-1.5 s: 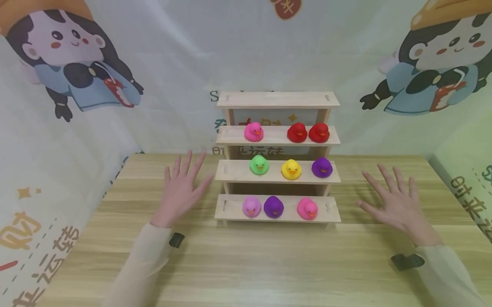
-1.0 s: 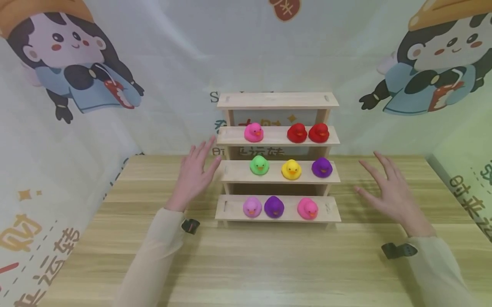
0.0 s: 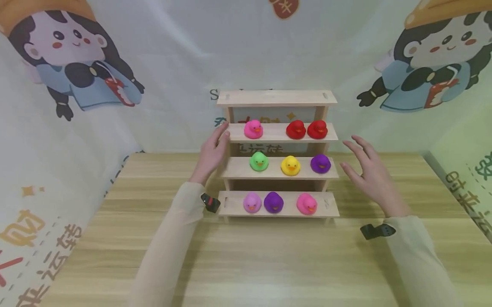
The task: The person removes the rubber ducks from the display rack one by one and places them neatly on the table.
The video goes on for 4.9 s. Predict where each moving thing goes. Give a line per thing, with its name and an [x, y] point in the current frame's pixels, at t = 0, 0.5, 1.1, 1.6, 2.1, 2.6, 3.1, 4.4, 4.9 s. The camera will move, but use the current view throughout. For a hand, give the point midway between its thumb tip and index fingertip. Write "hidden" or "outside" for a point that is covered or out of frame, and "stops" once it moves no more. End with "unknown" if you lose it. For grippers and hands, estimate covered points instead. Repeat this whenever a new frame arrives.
red rubber duck: [317, 130] [317, 130] [317, 130] [317, 130] [317, 130] [323, 133] [330, 137] [352, 167] [351, 173]
right hand: [327, 152] [321, 142] [312, 129] [308, 127] [308, 129] [315, 131] [321, 135] [341, 164] [340, 170]

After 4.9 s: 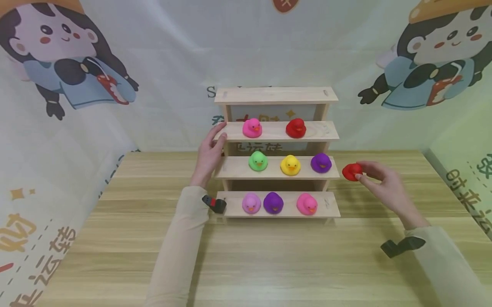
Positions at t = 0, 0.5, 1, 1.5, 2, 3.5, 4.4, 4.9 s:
red rubber duck: [352, 172] [350, 179] stops
right hand: [340, 169] [338, 176] [337, 180] [338, 180] [339, 178] [333, 150] [304, 133] [295, 126]

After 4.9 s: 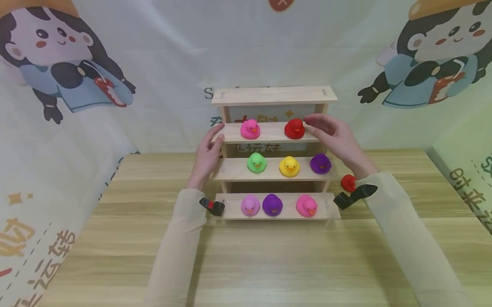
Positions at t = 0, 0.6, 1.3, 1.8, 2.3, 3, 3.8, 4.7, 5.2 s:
red rubber duck: [294, 129] [294, 130] [298, 133] [305, 139] [321, 145] [345, 151] [364, 166] [372, 180] [372, 183]
right hand: [294, 126] [286, 131] [289, 132] [295, 137] [311, 142] [333, 147] [349, 164] [356, 176] [357, 179]

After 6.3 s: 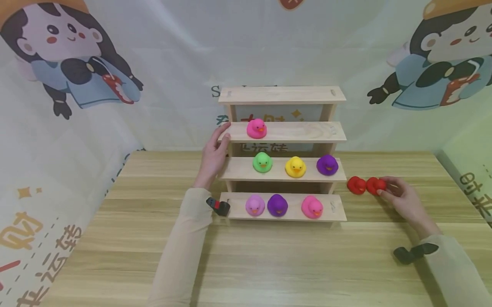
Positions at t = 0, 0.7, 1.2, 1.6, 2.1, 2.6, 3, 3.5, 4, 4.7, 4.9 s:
right hand: [362, 182] [366, 169] [357, 163] [345, 155] [330, 146] [310, 139] [291, 139] [269, 136] [252, 129] [248, 128] [248, 128]

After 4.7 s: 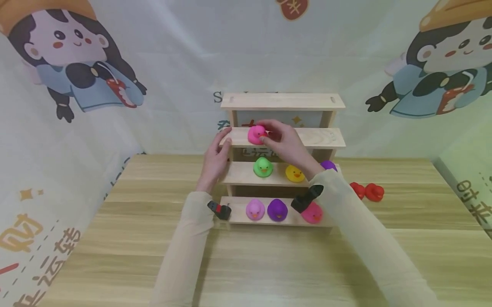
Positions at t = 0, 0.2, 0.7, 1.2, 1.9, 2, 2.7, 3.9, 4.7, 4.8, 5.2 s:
pink rubber duck: [258, 135] [257, 135] [260, 138] [278, 143] [300, 151] [300, 152] [317, 157] [369, 169] [386, 186] [388, 186] [396, 188]
left hand: [224, 133] [221, 133] [216, 137] [217, 147] [220, 156] [220, 157] [221, 164] stops
right hand: [249, 133] [249, 133] [253, 136] [271, 140] [291, 148] [292, 148] [308, 153] [355, 165] [370, 180] [371, 181] [380, 182]

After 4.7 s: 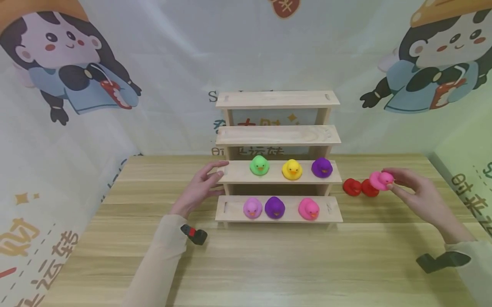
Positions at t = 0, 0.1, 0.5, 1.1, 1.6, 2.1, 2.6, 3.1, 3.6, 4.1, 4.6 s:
pink rubber duck: [381, 181] [383, 181] [391, 183] [389, 188] stops
right hand: [366, 176] [367, 177] [376, 178] [375, 183] [374, 183] [375, 175] [356, 173] [339, 172] [327, 166] [315, 161] [309, 166]

